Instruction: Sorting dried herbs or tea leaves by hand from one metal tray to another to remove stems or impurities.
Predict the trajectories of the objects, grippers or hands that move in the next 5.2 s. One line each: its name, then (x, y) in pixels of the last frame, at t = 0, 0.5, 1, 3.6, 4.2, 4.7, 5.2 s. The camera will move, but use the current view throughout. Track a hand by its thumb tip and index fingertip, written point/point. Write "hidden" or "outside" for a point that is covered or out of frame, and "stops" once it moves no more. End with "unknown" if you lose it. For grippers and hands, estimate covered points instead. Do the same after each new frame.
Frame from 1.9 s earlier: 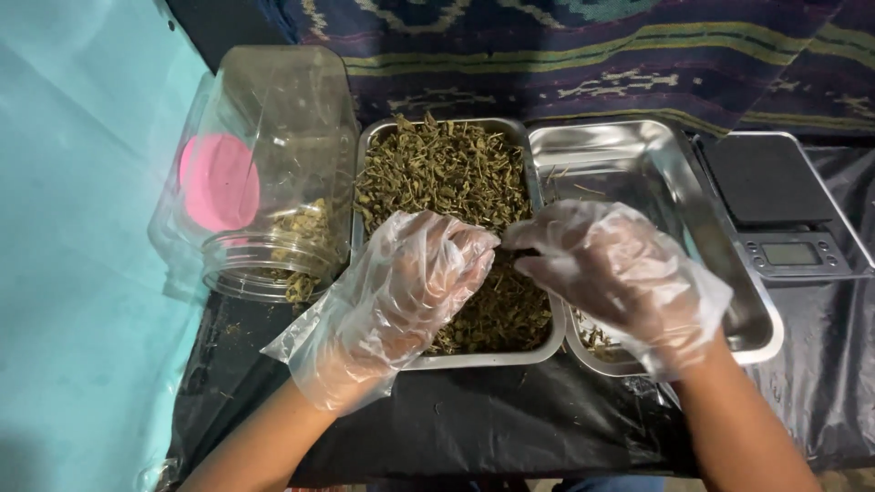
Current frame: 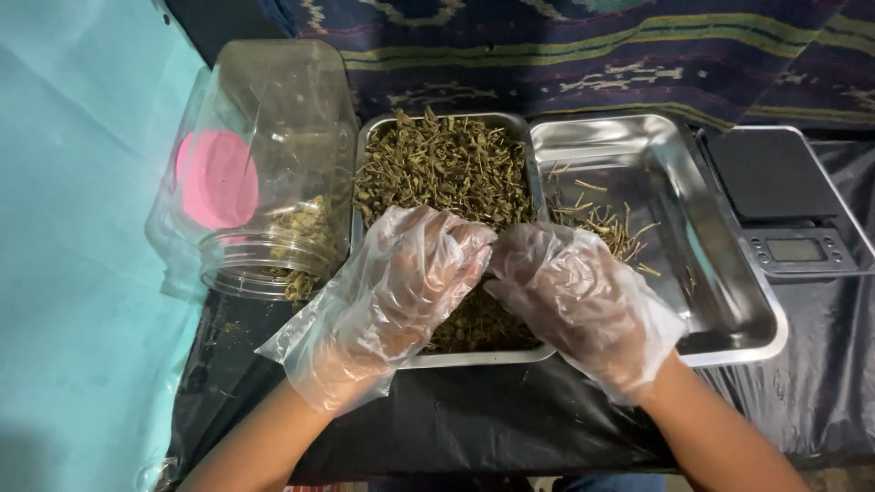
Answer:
left hand: (478, 256)/(476, 231) (449, 240)/(450, 216) (391, 241)/(418, 231) (483, 270)/(497, 253) (353, 324)/(344, 315) (274, 295)/(290, 279) (427, 298)/(424, 281)
right hand: (581, 246)/(522, 248) (680, 185)/(605, 219) (669, 155)/(633, 202) (539, 250)/(510, 246) (559, 216)/(526, 238) (550, 237)/(553, 229) (498, 292)/(473, 268)

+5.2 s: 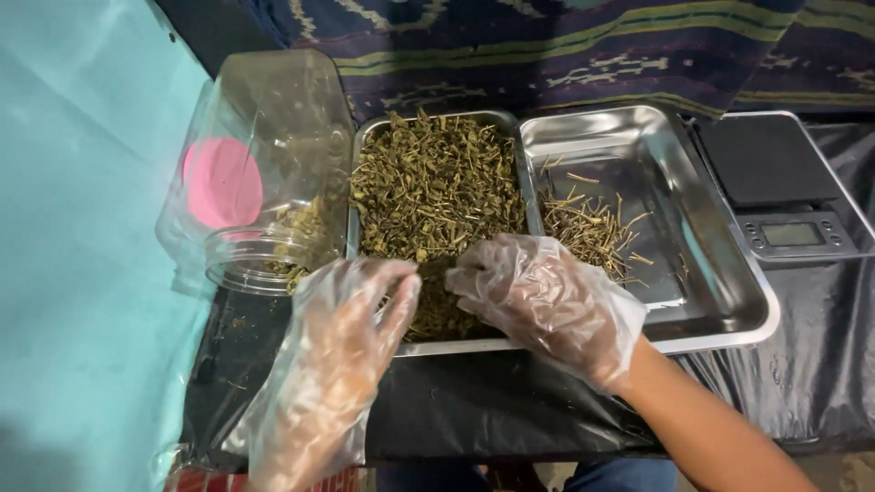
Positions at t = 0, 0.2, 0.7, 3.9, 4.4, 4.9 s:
left hand: (414, 290)/(410, 273) (419, 277)/(435, 255) (449, 289)/(444, 275) (284, 303)/(277, 304) (295, 271)/(296, 270) (300, 331)/(279, 305)
right hand: (488, 285)/(465, 262) (487, 281)/(466, 260) (541, 265)/(495, 250) (511, 238)/(497, 223) (544, 247)/(508, 233) (552, 239)/(512, 232)

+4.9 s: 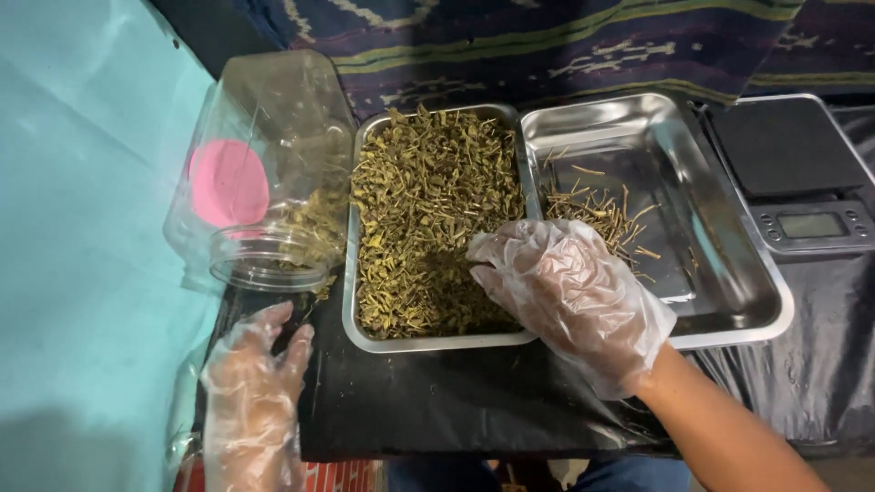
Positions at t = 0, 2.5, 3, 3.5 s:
small clump of dried leaves: (320, 287) (287, 281) (282, 260) (282, 260)
left hand: (304, 331)/(284, 306) (310, 291)/(288, 287) (303, 290)/(296, 302) (405, 276)/(388, 259)
right hand: (549, 235)/(510, 229) (452, 273)/(445, 252) (417, 194)/(391, 200) (462, 216)/(384, 258)

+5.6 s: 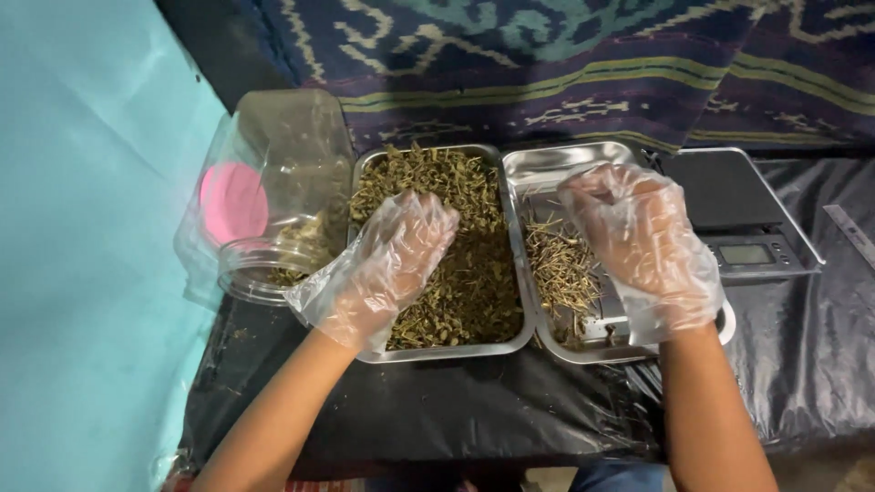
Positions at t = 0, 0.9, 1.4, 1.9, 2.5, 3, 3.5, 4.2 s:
pile of dried stems: (561, 271) (561, 271) (573, 300) (567, 302) (540, 320) stops
left hand: (418, 243)/(443, 213) (369, 198)/(386, 191) (402, 229)/(416, 210) (420, 227)/(429, 211) (415, 214)/(417, 200) (407, 220)/(415, 211) (438, 232)/(436, 228) (446, 234)/(445, 232)
right hand: (551, 193)/(547, 186) (585, 228)/(565, 225) (583, 270)/(576, 254) (609, 192)/(578, 224) (614, 265)/(579, 215) (507, 198)/(466, 210) (472, 248)/(467, 266) (605, 172)/(492, 187)

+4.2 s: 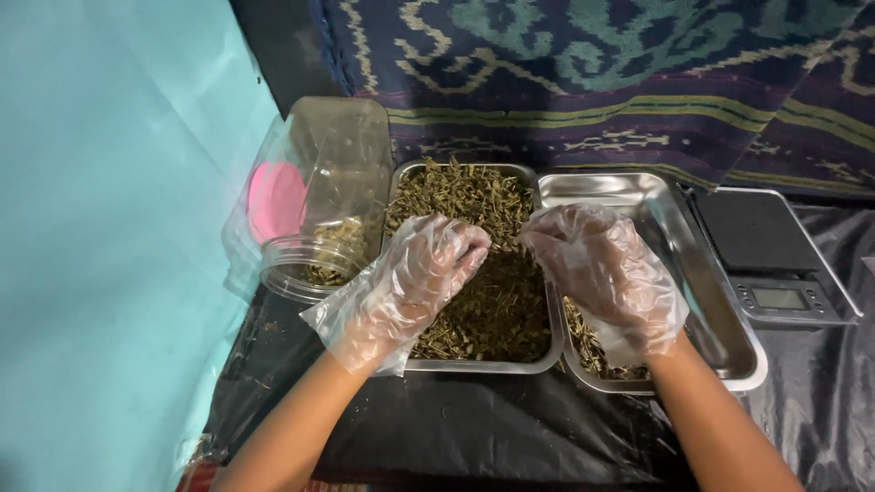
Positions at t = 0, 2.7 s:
left hand: (486, 247)/(485, 245) (466, 270)/(484, 251)
right hand: (656, 201)/(540, 206) (555, 254)/(552, 244)

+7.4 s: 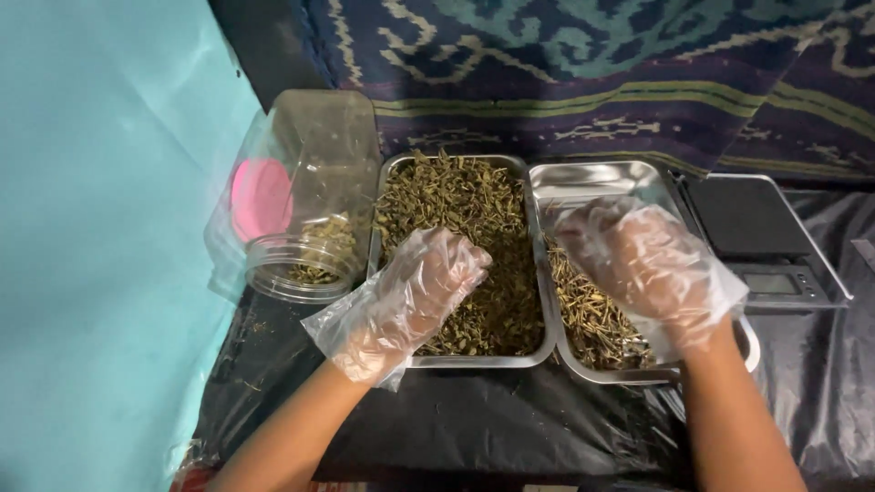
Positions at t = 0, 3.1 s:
left hand: (468, 272)/(472, 267) (461, 236)/(459, 210)
right hand: (636, 196)/(592, 212) (548, 243)/(540, 232)

